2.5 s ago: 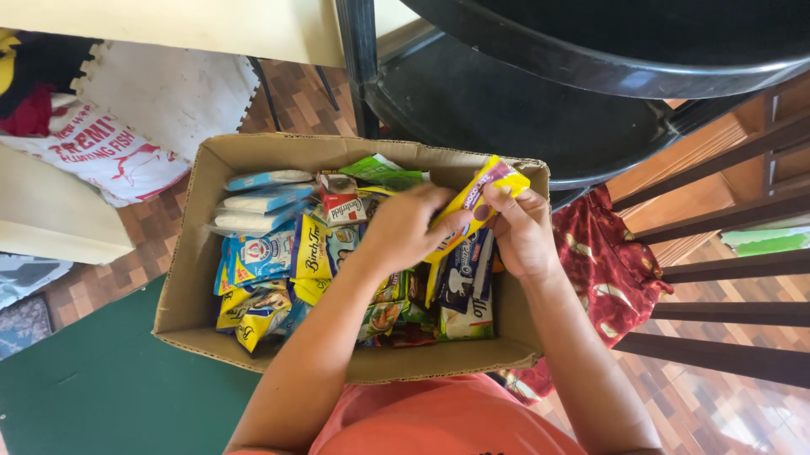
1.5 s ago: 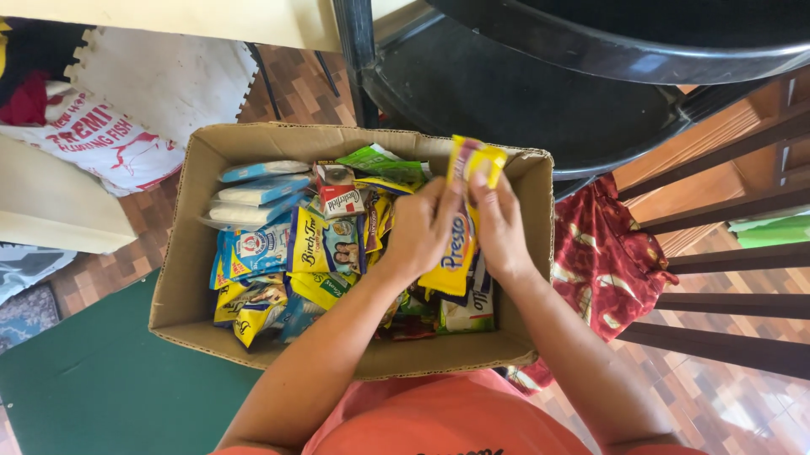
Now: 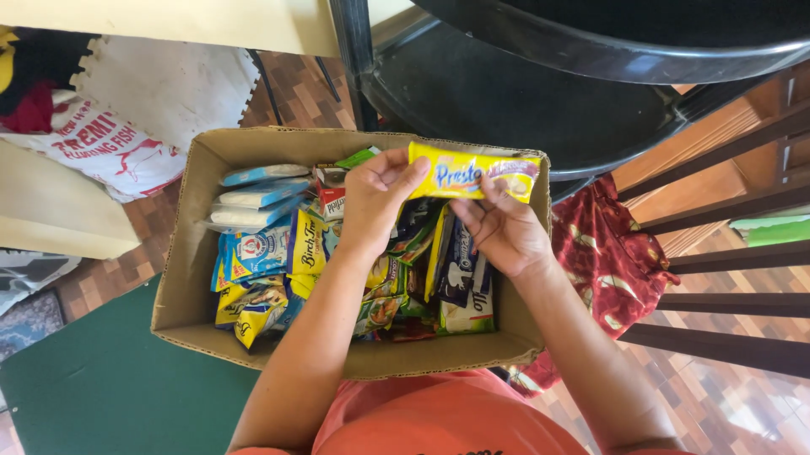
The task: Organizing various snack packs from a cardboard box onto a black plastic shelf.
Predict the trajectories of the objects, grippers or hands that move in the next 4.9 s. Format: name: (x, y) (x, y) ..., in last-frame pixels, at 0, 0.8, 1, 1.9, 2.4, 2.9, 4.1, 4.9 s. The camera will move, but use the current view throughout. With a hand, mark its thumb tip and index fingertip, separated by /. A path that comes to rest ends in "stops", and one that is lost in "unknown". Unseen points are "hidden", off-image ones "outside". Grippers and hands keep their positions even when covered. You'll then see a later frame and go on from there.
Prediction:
yellow Presto chocolate cookie pack: (473, 174) (474, 177) (470, 175) (448, 174) (456, 168) (500, 133) outside hidden
left hand: (422, 165)/(424, 156) (458, 191)/(413, 122) (448, 199)/(448, 161) (418, 175)/(438, 166) (432, 183)/(438, 180) (467, 153)/(478, 146) unknown
right hand: (489, 183)/(490, 179) (485, 188)/(487, 170) (491, 187)/(494, 159) (472, 195)/(481, 182) (481, 195)/(480, 181) (533, 158)/(533, 143) outside unknown

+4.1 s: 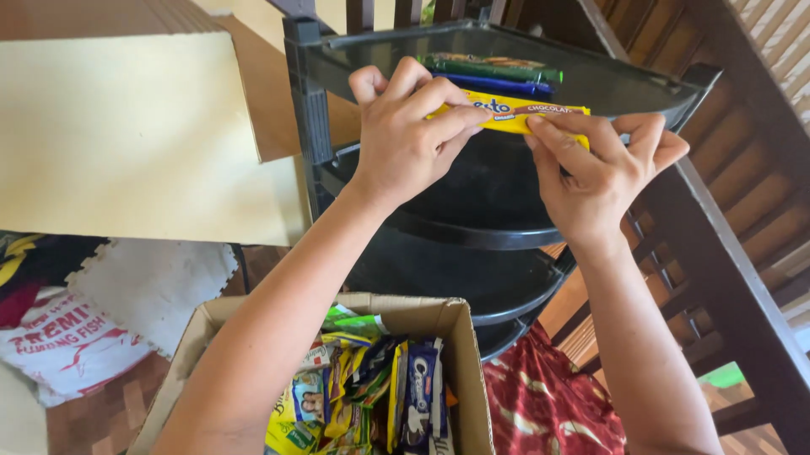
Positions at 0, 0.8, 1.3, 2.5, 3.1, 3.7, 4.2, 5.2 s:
yellow Presto chocolate cookie pack: (509, 115) (501, 32) (499, 47) (501, 47) (500, 43) (495, 69) hidden hidden
left hand: (483, 124)/(486, 114) (480, 35)/(482, 19) (466, 62)/(462, 34) (439, 62)/(435, 30) (437, 56)/(438, 35) (420, 94)/(420, 63) (405, 299)/(405, 286) (408, 388)/(400, 378)
right hand: (541, 138)/(537, 125) (534, 45)/(538, 30) (543, 62)/(550, 43) (548, 79)/(551, 40) (565, 64)/(556, 37) (561, 101)/(570, 75) (430, 302)/(428, 291) (423, 375)/(405, 361)

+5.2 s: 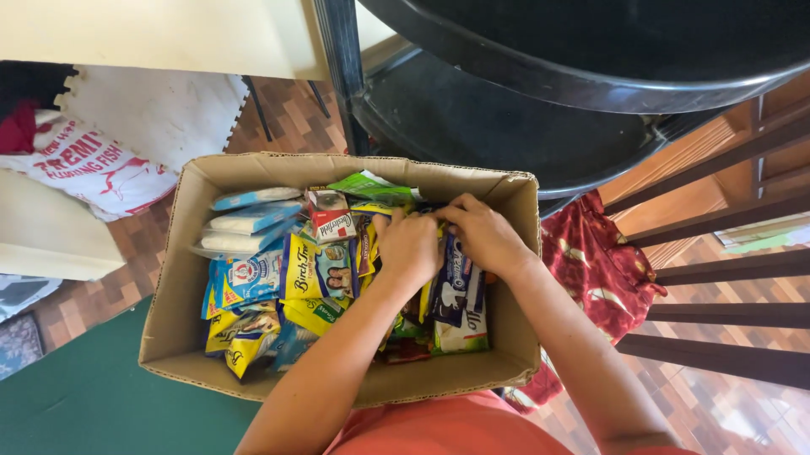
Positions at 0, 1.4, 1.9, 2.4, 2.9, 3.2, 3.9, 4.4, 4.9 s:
yellow Presto chocolate cookie pack: (428, 284) (436, 243) (427, 239) (426, 228) (407, 203) (403, 201) (424, 190) (433, 212) (434, 233)
left hand: (436, 243)/(428, 232) (442, 191)/(448, 199) (423, 181)/(439, 193) (433, 180)/(433, 184) (419, 169)/(411, 159) (402, 165)/(406, 163) (419, 174)/(425, 183) (426, 177)/(428, 189) (439, 185)/(442, 191)
right hand: (455, 231)/(435, 214) (468, 188)/(445, 183) (468, 187)/(442, 193) (448, 205)/(434, 193) (438, 261)/(423, 195) (428, 266)/(417, 209) (448, 209)/(434, 191) (462, 200)/(449, 207) (460, 197)/(446, 203)

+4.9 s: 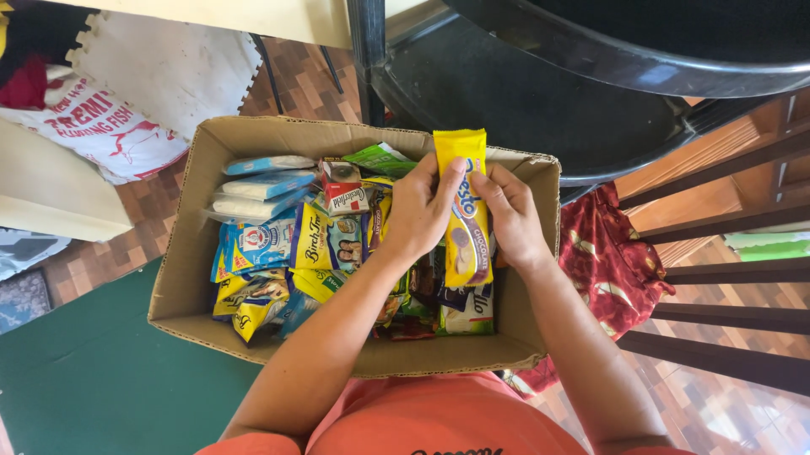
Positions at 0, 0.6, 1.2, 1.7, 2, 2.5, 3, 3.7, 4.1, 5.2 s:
yellow Presto chocolate cookie pack: (464, 207) (462, 221) (442, 205) (462, 180) (462, 198) (463, 215) (447, 221) (456, 164) (463, 168) (469, 177)
left hand: (461, 162)/(462, 168) (451, 160)/(455, 182) (463, 179)/(429, 182) (463, 160)/(449, 170) (459, 163)/(454, 178) (466, 162)/(461, 175) (440, 153)/(451, 157) (449, 158)/(447, 171) (453, 159)/(455, 177) (458, 161)/(455, 179)
right hand: (479, 176)/(464, 182) (492, 172)/(479, 170) (462, 211)/(454, 187) (485, 170)/(473, 157) (484, 169)/(466, 162) (499, 169)/(479, 169) (481, 180)/(451, 171) (469, 173)/(459, 155) (478, 172)/(471, 152) (481, 166)/(475, 163)

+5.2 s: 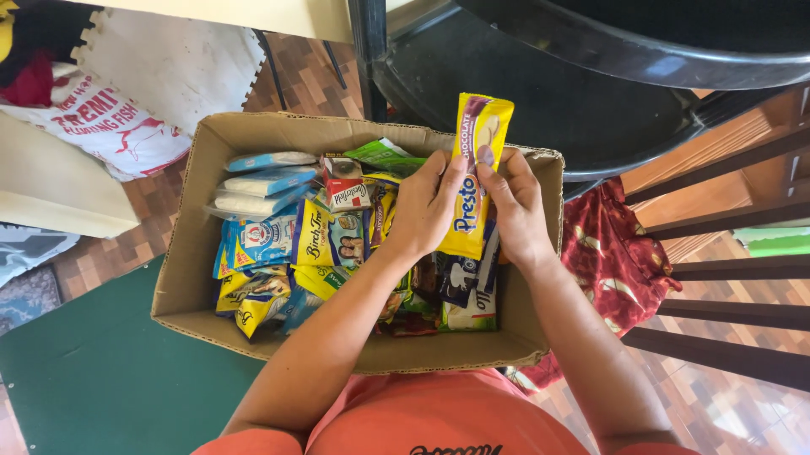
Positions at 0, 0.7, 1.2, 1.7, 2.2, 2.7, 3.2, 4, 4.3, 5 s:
yellow Presto chocolate cookie pack: (473, 176) (496, 149) (481, 158) (480, 156) (522, 135) outside outside outside outside outside
left hand: (462, 160)/(459, 178) (476, 192)/(469, 149) (439, 166)/(455, 150) (439, 163)/(455, 153) (464, 149)/(474, 149) outside outside outside outside outside
right hand: (485, 165)/(480, 161) (499, 166)/(515, 140) (488, 176)/(551, 145) (490, 181)/(506, 170) (539, 156)/(559, 148) outside outside outside outside outside

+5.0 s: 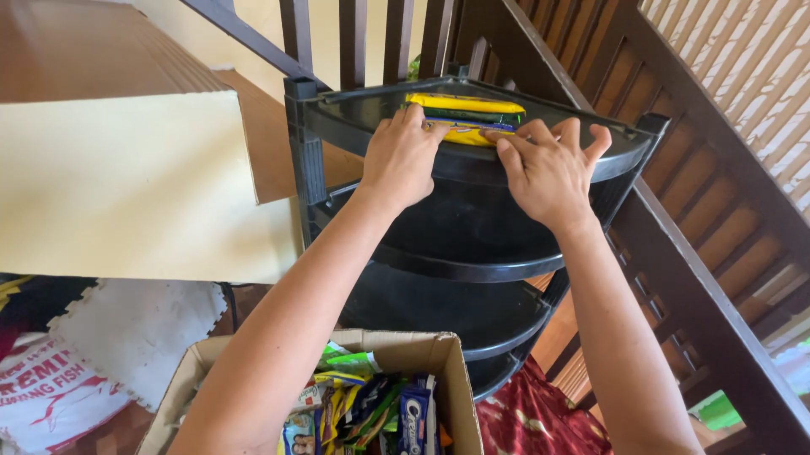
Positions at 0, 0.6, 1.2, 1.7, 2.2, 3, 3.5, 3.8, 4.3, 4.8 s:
blue Cream-O cookie pack: (416, 421) (416, 421) (416, 421) (416, 421) (416, 421) (397, 434) (369, 384) (361, 369) (371, 370) (367, 378)
left hand: (418, 163)/(442, 125) (415, 176)/(421, 126) (405, 188)/(423, 129) (374, 349)/(382, 326) (385, 416)/(393, 396) (415, 451)/(397, 413) (386, 393)/(375, 374) (376, 377)/(363, 363) (363, 383)/(365, 373) (358, 381)/(366, 381)
right hand: (503, 141)/(494, 133) (512, 135)/(508, 137) (506, 174)/(510, 157) (419, 322)/(419, 317) (416, 425)/(403, 399) (424, 446)/(412, 411) (396, 399)/(377, 355) (390, 386)/(409, 334) (440, 367)/(427, 366) (454, 363)/(430, 367)

